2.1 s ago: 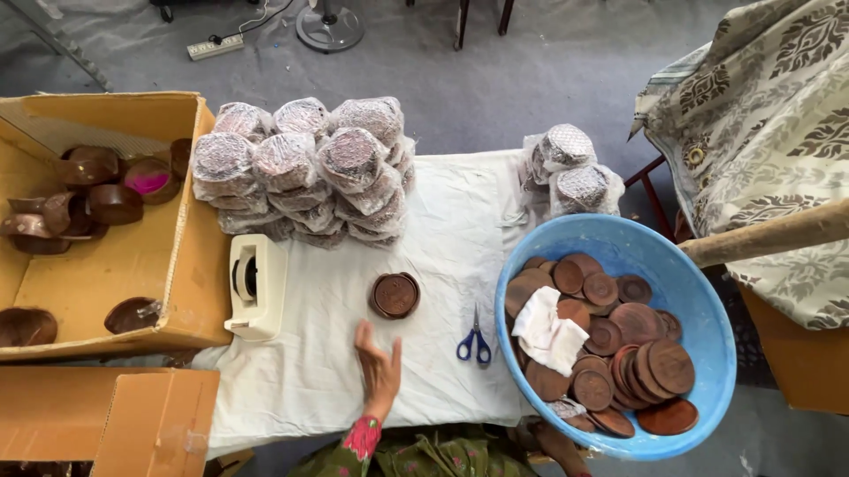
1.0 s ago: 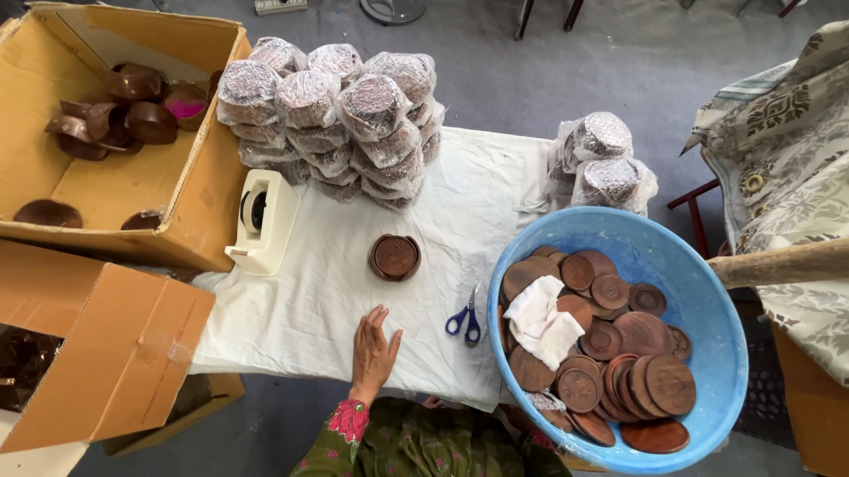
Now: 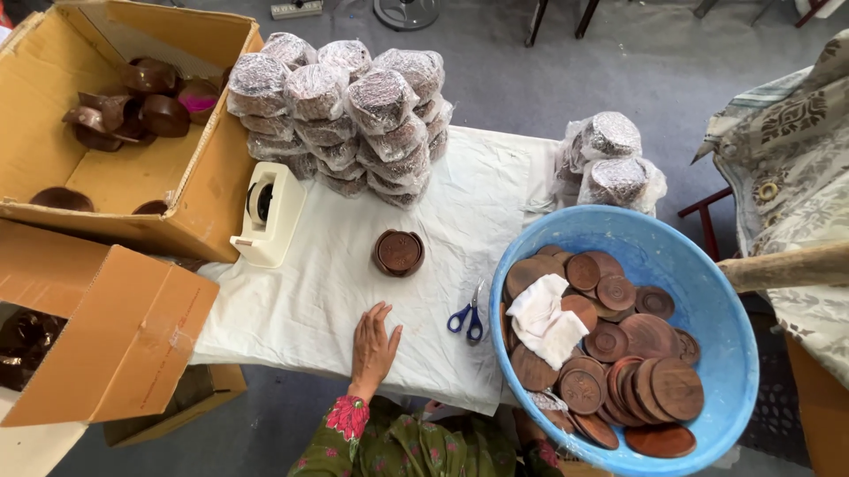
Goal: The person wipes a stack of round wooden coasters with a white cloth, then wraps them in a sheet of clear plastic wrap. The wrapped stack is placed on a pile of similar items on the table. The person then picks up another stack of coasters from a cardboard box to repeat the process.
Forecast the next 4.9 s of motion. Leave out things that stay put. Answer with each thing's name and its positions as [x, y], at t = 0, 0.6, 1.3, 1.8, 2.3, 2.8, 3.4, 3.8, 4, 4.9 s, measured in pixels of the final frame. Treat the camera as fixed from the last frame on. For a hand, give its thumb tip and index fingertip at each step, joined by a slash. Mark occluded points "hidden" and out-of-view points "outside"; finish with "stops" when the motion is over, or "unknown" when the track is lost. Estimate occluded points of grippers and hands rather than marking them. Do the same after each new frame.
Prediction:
clear bubble wrap sheet: hidden [468, 429] [399, 337] [477, 307] [406, 309] [421, 304] [387, 293] [395, 283] [396, 284] [358, 276]
left hand: [400, 327]/[386, 306] [400, 325]/[388, 305] [428, 360]/[419, 341] [410, 362]/[405, 334] [383, 309]/[369, 278] [359, 290]/[341, 285] [368, 288]/[367, 285] [328, 265]/[334, 266] [324, 264]/[331, 263] [342, 266]/[342, 244]
right hand: [501, 463]/[507, 461] [479, 434]/[477, 432] [448, 354]/[457, 324] [473, 316]/[470, 302] [425, 321]/[421, 306] [430, 306]/[425, 298] [412, 293]/[403, 293] [434, 290]/[429, 286] [428, 291]/[434, 280] [369, 308]/[363, 280]

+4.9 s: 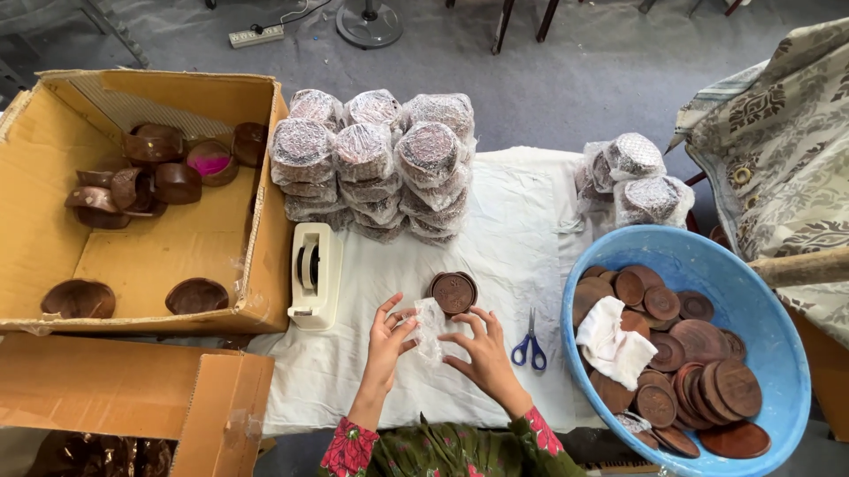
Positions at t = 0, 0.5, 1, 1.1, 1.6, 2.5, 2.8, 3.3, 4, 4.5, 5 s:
clear bubble wrap sheet: [430, 329] [442, 317] [450, 308] [448, 309] [445, 308] [455, 308] [475, 318] [458, 334] [446, 342] [429, 339] [430, 348]
left hand: [412, 320]/[401, 295] [393, 309]/[384, 294] [435, 322]/[430, 311] [437, 322]/[427, 308] [454, 340]/[428, 311] [449, 342]/[446, 334] [427, 345]/[422, 337] [400, 329]/[405, 322] [396, 330]/[387, 314] [426, 340]/[420, 328] [405, 324]/[401, 323]
right hand: [448, 360]/[441, 334] [454, 346]/[461, 337] [454, 334]/[453, 329] [459, 331]/[452, 331] [463, 332]/[460, 318] [484, 319]/[469, 323] [536, 307]/[525, 311] [530, 318]/[535, 328] [505, 349]/[502, 345] [447, 348]/[449, 330] [456, 335]/[457, 339]

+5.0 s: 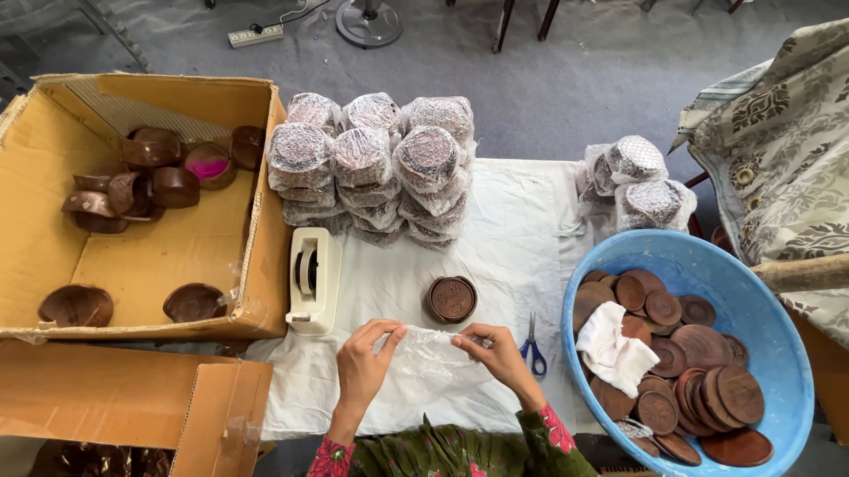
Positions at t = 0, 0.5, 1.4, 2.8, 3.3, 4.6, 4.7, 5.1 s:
clear bubble wrap sheet: [428, 355] [430, 356] [441, 361] [438, 375] [451, 352] [418, 355] [424, 352] [442, 324]
left hand: [403, 331]/[399, 330] [398, 330]/[395, 332] [439, 344]/[432, 338] [422, 348]/[413, 344] [421, 351]/[417, 322] [389, 307]/[386, 300] [394, 308]/[393, 299] [437, 308]/[435, 289]
right hand: [455, 342]/[456, 345] [458, 338]/[461, 340] [444, 350]/[447, 341] [451, 356]/[456, 356] [478, 330]/[476, 332] [463, 353]/[464, 353] [461, 354]/[461, 353] [439, 342]/[437, 334]

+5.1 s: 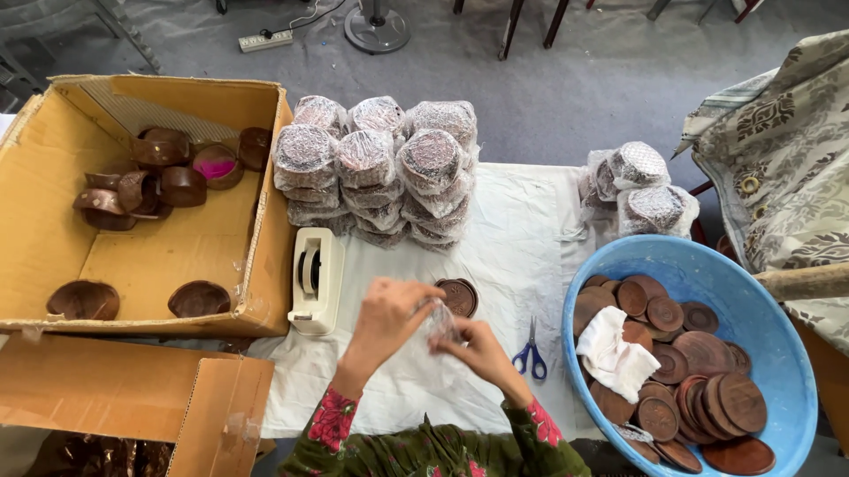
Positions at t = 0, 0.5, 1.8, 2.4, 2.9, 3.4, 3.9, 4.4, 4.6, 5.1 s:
clear bubble wrap sheet: [442, 325] [466, 333] [447, 347] [520, 333] [491, 342] [443, 347] [433, 350] [436, 347] [442, 353] [454, 353]
left hand: [437, 309]/[435, 289] [429, 351]/[441, 345] [412, 321]/[385, 292] [455, 343]/[459, 338] [450, 341]/[441, 333] [401, 337]/[412, 318] [427, 327]/[423, 326] [414, 322]/[406, 316] [421, 336]/[403, 298] [454, 367]/[448, 321]
right hand: [439, 343]/[437, 336] [510, 302]/[504, 299] [490, 320]/[493, 290] [497, 319]/[510, 286] [487, 336]/[465, 325] [487, 334]/[472, 313] [458, 354]/[474, 314] [482, 320]/[472, 319] [478, 319]/[468, 321] [473, 313]/[469, 313]

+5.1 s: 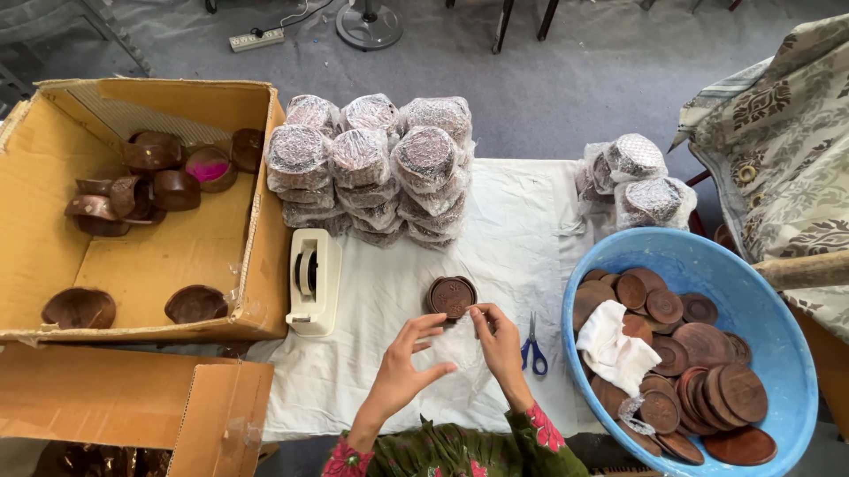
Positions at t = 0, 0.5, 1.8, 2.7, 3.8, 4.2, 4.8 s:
clear bubble wrap sheet: [455, 351] [422, 348] [456, 359] [509, 367] [458, 360] [437, 352] [449, 382]
left hand: [455, 366]/[448, 320] [393, 316]/[377, 296] [390, 335]/[382, 303] [499, 342]/[482, 335] [450, 339]/[431, 339] [424, 330]/[408, 332] [450, 330]/[444, 326]
right hand: [474, 311]/[469, 310] [463, 344]/[460, 335] [511, 323]/[508, 320] [519, 328]/[517, 328] [469, 336]/[469, 331] [451, 330]/[452, 325] [470, 359]/[466, 355]

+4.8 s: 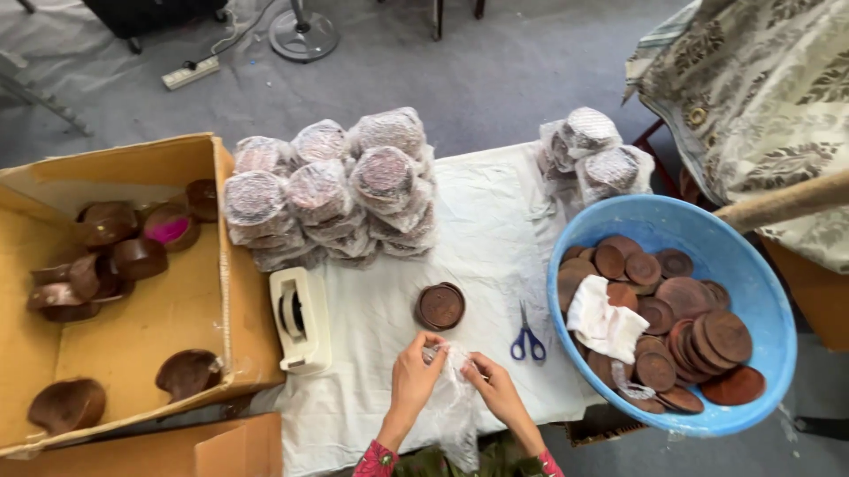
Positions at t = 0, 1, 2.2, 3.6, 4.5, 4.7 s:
stack of round wooden coasters in holder: [439, 306] [442, 310] [459, 340] [447, 351] [477, 348] [482, 355]
clear bubble wrap sheet: [454, 395] [431, 400] [406, 341] [408, 333] [395, 305] [399, 297]
left hand: [444, 344]/[438, 341] [376, 383]/[374, 378] [363, 325]/[349, 319] [449, 365]/[441, 339] [395, 321]/[381, 303] [411, 326]/[411, 319]
right hand: [471, 364]/[466, 361] [453, 331]/[461, 299] [454, 365]/[460, 314] [447, 354]/[440, 331] [490, 353]/[484, 326] [496, 359]/[487, 330]

